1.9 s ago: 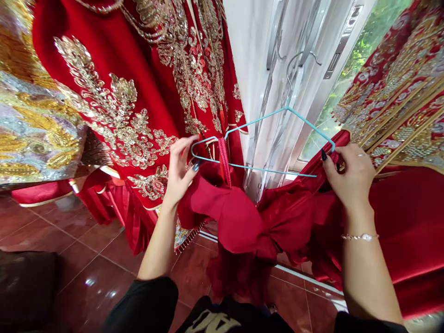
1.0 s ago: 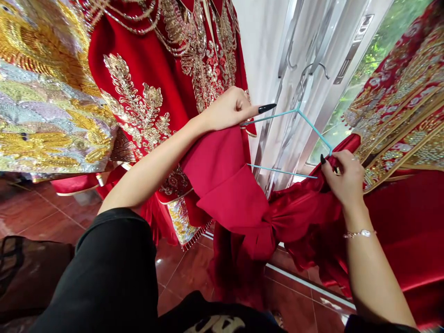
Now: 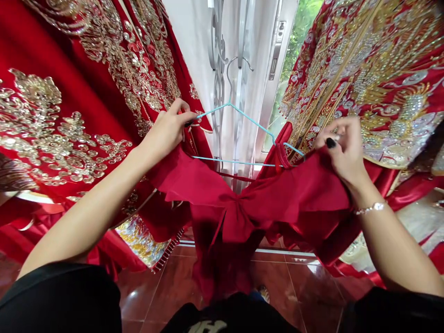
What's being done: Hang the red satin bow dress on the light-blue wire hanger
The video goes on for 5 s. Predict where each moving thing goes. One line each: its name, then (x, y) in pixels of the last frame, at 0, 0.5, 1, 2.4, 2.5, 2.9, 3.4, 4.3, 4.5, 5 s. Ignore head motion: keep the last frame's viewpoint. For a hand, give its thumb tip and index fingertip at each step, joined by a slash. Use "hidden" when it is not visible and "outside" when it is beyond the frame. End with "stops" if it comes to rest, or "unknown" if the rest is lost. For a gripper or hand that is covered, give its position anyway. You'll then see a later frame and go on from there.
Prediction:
red satin bow dress: (232, 215) (221, 224) (222, 223) (224, 222) (226, 220) (229, 213) (236, 210) (236, 249) (239, 255) (241, 251)
left hand: (189, 127)/(201, 123) (186, 144)/(199, 114) (181, 141)/(184, 123) (178, 144)/(179, 119) (168, 139)/(171, 111) (162, 136)/(173, 123) (155, 135)/(166, 134) (168, 202)/(170, 199) (182, 211)/(183, 211) (184, 213)/(184, 213)
right hand: (324, 140)/(320, 135) (260, 125)/(260, 107) (265, 158)/(275, 128) (280, 152)/(281, 143) (285, 144)/(287, 141) (291, 143)/(289, 144) (309, 154)/(314, 153) (301, 210)/(323, 194) (306, 213)/(327, 200) (295, 214)/(307, 200)

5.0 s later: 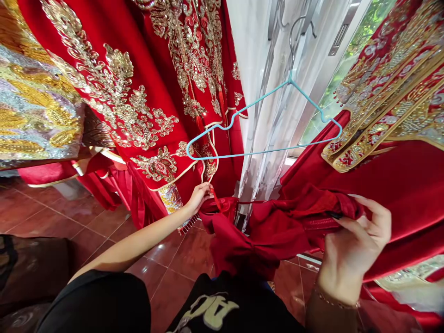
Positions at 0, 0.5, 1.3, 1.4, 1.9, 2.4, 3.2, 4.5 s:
red satin bow dress: (264, 236) (257, 233) (264, 238) (264, 240) (269, 236) (262, 232) (255, 236) (257, 245)
left hand: (211, 190)/(211, 190) (201, 190)/(200, 192) (213, 195)/(215, 191) (218, 201)/(224, 193) (226, 215)/(230, 202) (229, 211)/(227, 194) (273, 200)/(270, 207) (276, 195)/(267, 209)
right hand: (337, 214)/(359, 202) (337, 212)/(352, 203) (345, 216)/(358, 210) (340, 214)/(353, 208) (342, 214)/(358, 204) (319, 206)/(331, 195) (299, 224)/(297, 198) (288, 209)/(278, 201)

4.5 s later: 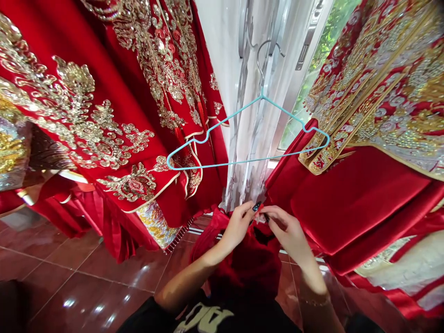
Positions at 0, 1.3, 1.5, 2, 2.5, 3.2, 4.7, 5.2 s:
red satin bow dress: (246, 259) (308, 224) (299, 219) (248, 227) (230, 228) (228, 228) (237, 223) (237, 224)
left hand: (261, 205)/(254, 219) (228, 223)/(229, 211) (221, 223)/(201, 209) (186, 196)/(142, 164) (145, 137)/(100, 95) unknown
right hand: (273, 217)/(263, 210) (354, 149)/(360, 133) (342, 138)/(344, 125) (305, 137)/(302, 139) (310, 137)/(311, 137) (309, 141)/(308, 141) (291, 207)/(285, 203) (287, 217)/(283, 216)

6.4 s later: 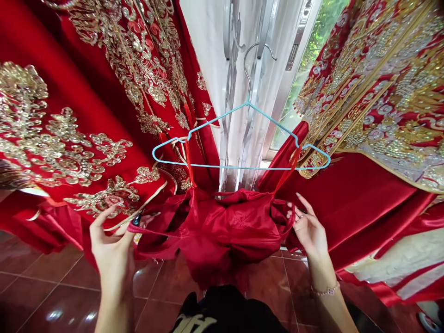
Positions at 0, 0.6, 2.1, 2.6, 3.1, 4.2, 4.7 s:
red satin bow dress: (225, 233) (225, 227) (222, 230) (223, 224) (236, 219) (223, 225) (228, 224)
left hand: (145, 220)/(116, 206) (151, 202)/(119, 186) (146, 211)/(137, 209) (139, 201)/(123, 195) (141, 184)/(119, 178) (139, 143)/(109, 123) (184, 148)/(192, 125)
right hand: (297, 210)/(292, 195) (296, 192)/(295, 189) (303, 208)/(309, 204) (311, 189)/(329, 180) unknown

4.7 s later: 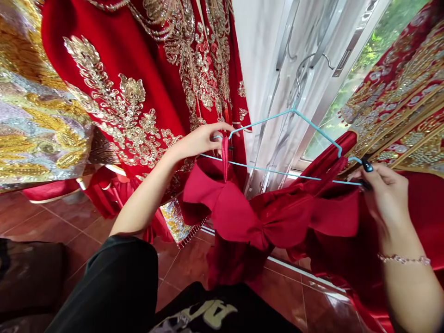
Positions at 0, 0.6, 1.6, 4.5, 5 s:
red satin bow dress: (257, 225) (264, 222) (266, 217) (264, 221) (262, 217)
left hand: (226, 147)/(236, 128) (197, 177)/(205, 172) (251, 112)/(227, 122) (222, 161)/(220, 160) (187, 166)/(194, 169)
right hand: (359, 168)/(356, 174) (373, 192)/(378, 189) (369, 138)/(403, 123) (336, 182)/(327, 174) (363, 196)/(370, 195)

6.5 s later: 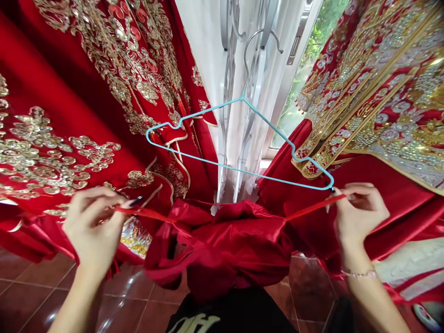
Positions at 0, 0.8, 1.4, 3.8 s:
red satin bow dress: (229, 248) (233, 264) (237, 252) (235, 234)
left hand: (134, 201)/(131, 203) (150, 212)/(143, 219) (149, 215)/(149, 215) (191, 244)/(183, 253)
right hand: (325, 188)/(333, 195) (337, 198)/(339, 192) unknown

